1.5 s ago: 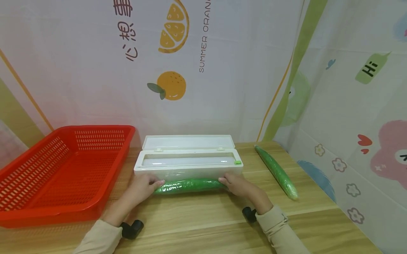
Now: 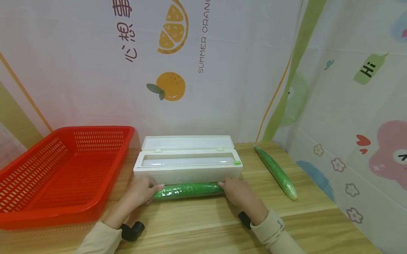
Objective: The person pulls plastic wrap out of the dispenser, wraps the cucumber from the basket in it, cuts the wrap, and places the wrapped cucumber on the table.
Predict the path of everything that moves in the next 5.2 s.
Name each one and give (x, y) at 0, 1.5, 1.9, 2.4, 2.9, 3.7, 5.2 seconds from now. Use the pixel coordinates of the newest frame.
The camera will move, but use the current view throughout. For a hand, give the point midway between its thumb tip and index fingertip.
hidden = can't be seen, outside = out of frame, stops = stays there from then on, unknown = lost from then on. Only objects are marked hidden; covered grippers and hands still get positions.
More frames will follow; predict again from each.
left hand: (158, 192) (155, 188) (179, 179) (229, 170) (236, 172) (230, 173) (230, 166)
right hand: (220, 188) (237, 164) (230, 166) (236, 171) stops

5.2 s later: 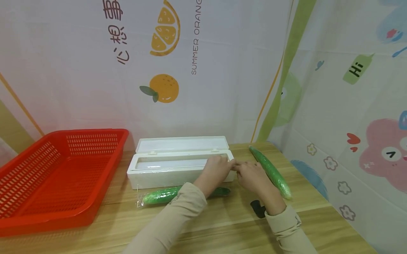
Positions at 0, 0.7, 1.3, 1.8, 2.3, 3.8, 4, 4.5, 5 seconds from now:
left hand: (225, 166) (225, 165) (225, 165) (226, 165) (225, 165) (203, 167) (198, 167) (187, 167) (181, 168)

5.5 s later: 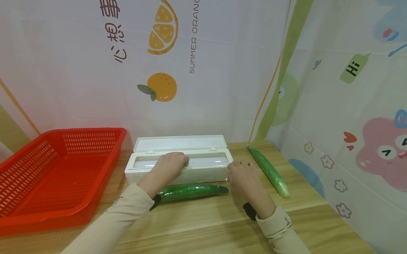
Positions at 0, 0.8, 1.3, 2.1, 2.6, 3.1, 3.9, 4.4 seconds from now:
cucumber in plastic wrap: (184, 191) (184, 191) (184, 191) (184, 191) (184, 191) (184, 191) (180, 192) (180, 199)
left hand: (177, 167) (164, 167) (145, 167) (130, 168) (127, 171) (157, 192) (156, 198) (158, 204)
right hand: (226, 170) (226, 171) (226, 171) (226, 171) (226, 170) (226, 170) (201, 189) (202, 198)

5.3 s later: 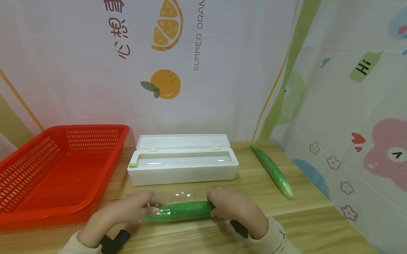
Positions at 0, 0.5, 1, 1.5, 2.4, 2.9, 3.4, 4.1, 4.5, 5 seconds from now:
cucumber in plastic wrap: (181, 210) (182, 208) (183, 205) (183, 203) (182, 203) (183, 201) (183, 200) (183, 194) stops
left hand: (159, 211) (159, 205) (158, 205) (159, 205) (160, 206) (157, 207) (156, 205) (156, 198) (155, 197) (155, 192)
right hand: (209, 212) (207, 207) (207, 203) (207, 201) (208, 200) (208, 200) (208, 198) (206, 191) (207, 191) (209, 187)

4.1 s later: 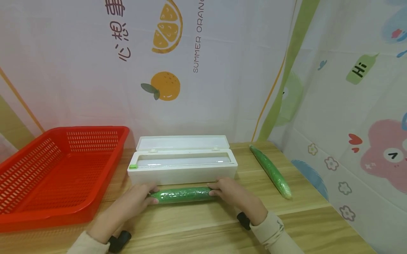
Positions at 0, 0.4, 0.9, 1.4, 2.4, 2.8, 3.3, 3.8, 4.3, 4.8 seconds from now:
cucumber in plastic wrap: (182, 195) (183, 194) (184, 192) (189, 180) (189, 175) stops
left hand: (156, 199) (155, 198) (155, 193) (155, 177) (142, 163) (142, 159) (142, 166) (141, 173) (153, 172) (153, 171)
right hand: (205, 191) (207, 192) (208, 188) (215, 175) (221, 175) (224, 176) (231, 178) (230, 172) (224, 174) (216, 177)

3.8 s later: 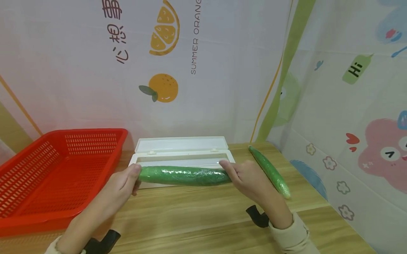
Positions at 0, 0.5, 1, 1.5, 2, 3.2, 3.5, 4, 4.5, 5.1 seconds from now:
cucumber in plastic wrap: (184, 176) (185, 174) (185, 174) (185, 177) (186, 180) (222, 153) (243, 147) (259, 155) (256, 164) (252, 169)
left hand: (139, 174) (151, 174) (151, 173) (156, 180) (157, 180) (144, 183) stops
right hand: (228, 172) (222, 175) (214, 178) (213, 179) (212, 182) (243, 160) (260, 155) (269, 165) (264, 171) (256, 181)

